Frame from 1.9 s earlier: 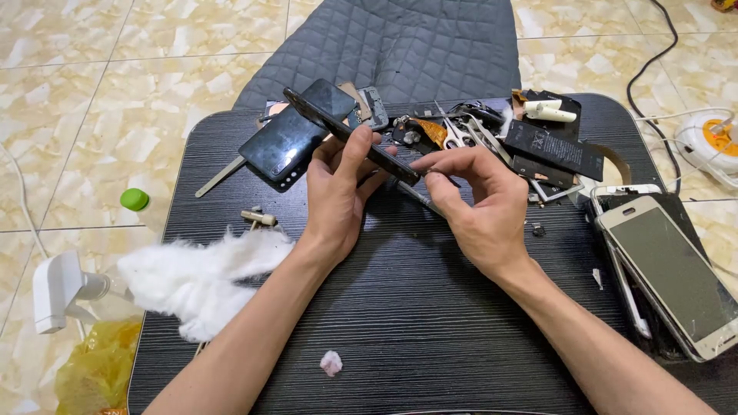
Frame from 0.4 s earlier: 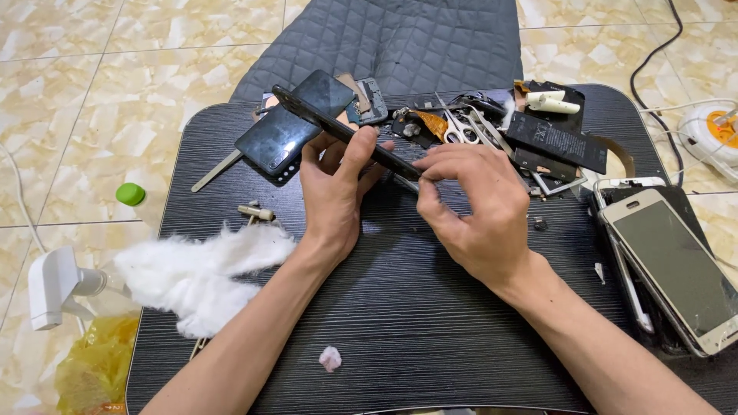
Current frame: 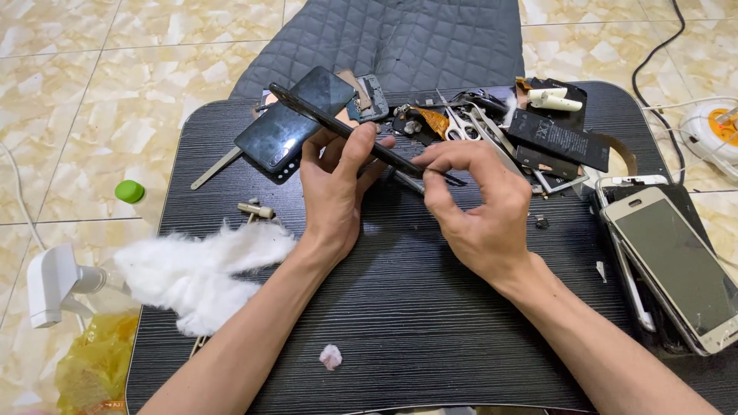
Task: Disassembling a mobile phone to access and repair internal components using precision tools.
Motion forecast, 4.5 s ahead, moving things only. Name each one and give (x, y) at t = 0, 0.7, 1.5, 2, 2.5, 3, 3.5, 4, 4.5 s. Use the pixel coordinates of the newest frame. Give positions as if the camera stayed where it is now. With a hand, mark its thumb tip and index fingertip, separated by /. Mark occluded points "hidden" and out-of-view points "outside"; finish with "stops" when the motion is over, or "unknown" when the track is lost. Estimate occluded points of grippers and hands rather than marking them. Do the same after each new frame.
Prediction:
left hand: (374, 127)/(346, 127) (377, 132)/(344, 127) (376, 133)/(341, 125) (377, 134)/(340, 125) (376, 133)/(339, 124) (375, 134)/(336, 126) (375, 133)/(336, 126) (379, 134)/(339, 125) (381, 143)/(327, 124)

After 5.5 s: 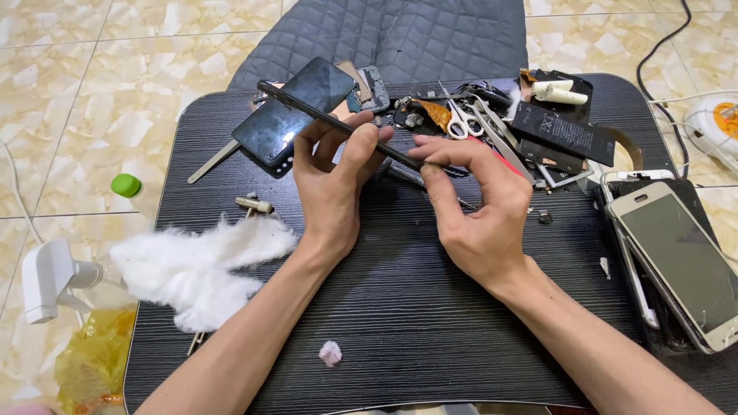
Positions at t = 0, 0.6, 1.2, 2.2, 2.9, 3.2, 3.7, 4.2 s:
right hand: (423, 156)/(425, 164) (427, 157)/(428, 165) (429, 156)/(430, 166) (428, 157)/(428, 170) (427, 173)/(426, 171) stops

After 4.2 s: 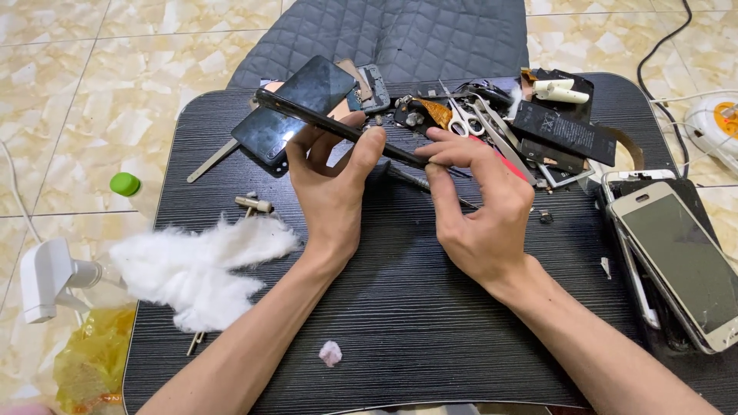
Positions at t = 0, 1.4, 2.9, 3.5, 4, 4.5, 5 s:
double-edge razor blade: (450, 169) (443, 169) (443, 156) (441, 162) (418, 159) (416, 157) (422, 156)

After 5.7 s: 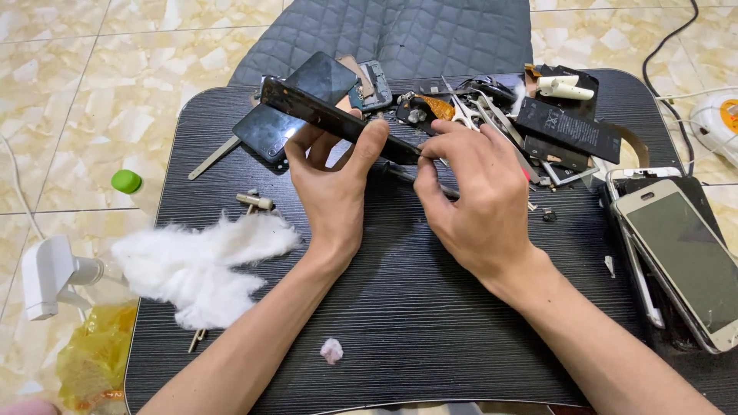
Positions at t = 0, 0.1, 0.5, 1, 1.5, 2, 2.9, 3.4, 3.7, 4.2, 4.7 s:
double-edge razor blade: (423, 152) (421, 153) (440, 153) (438, 144) (438, 146) (438, 148) (416, 153) (432, 153) (434, 154) (416, 154) (415, 151)
right hand: (427, 164)/(424, 156) (425, 163)/(423, 153) (430, 156)/(429, 144) (435, 148)/(434, 142) (437, 150)/(434, 140) (438, 154)/(437, 147) (424, 158)/(423, 155) (430, 163)/(430, 148) (431, 163)/(429, 151) (422, 158)/(420, 157) (420, 156)/(420, 158)

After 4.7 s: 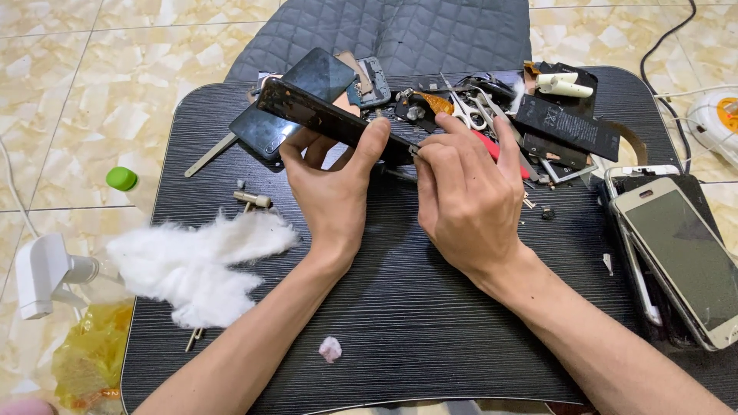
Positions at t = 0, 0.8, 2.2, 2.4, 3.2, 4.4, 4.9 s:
double-edge razor blade: (415, 150) (449, 145) (439, 155) (440, 152) stops
left hand: (381, 133)/(326, 126) (341, 118)/(335, 113) (345, 117)/(346, 106) (347, 116)/(348, 108) (356, 120)/(343, 111) (355, 119)/(333, 114) (357, 120)/(333, 114)
right hand: (420, 154)/(421, 156) (439, 148)/(439, 137) (428, 159)/(431, 149) (431, 158)/(431, 148) stops

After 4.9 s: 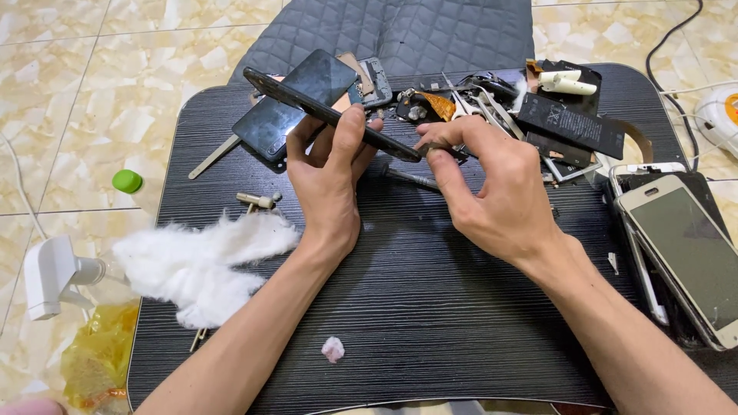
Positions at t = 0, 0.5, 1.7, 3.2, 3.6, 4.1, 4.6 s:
black smartphone: (331, 115) (336, 117) (330, 121) (315, 118) (318, 116) (327, 115) (324, 115)
double-edge razor blade: (443, 150) (443, 153) (419, 155) (438, 152) (430, 171) stops
red-handled knife: hidden hidden (488, 147) (488, 147) (488, 147) (484, 145) (456, 151)
left hand: (355, 120)/(332, 115) (363, 126)/(335, 114) (355, 123)/(325, 122) (340, 119)/(312, 122) (349, 117)/(313, 118) (354, 119)/(325, 115) (355, 111)/(317, 112)
right hand: (433, 158)/(430, 150) (437, 162)/(432, 152) (426, 163)/(425, 162) (443, 149)/(443, 145) (466, 136)/(472, 133) (478, 145)/(491, 139) (453, 154)/(445, 143)

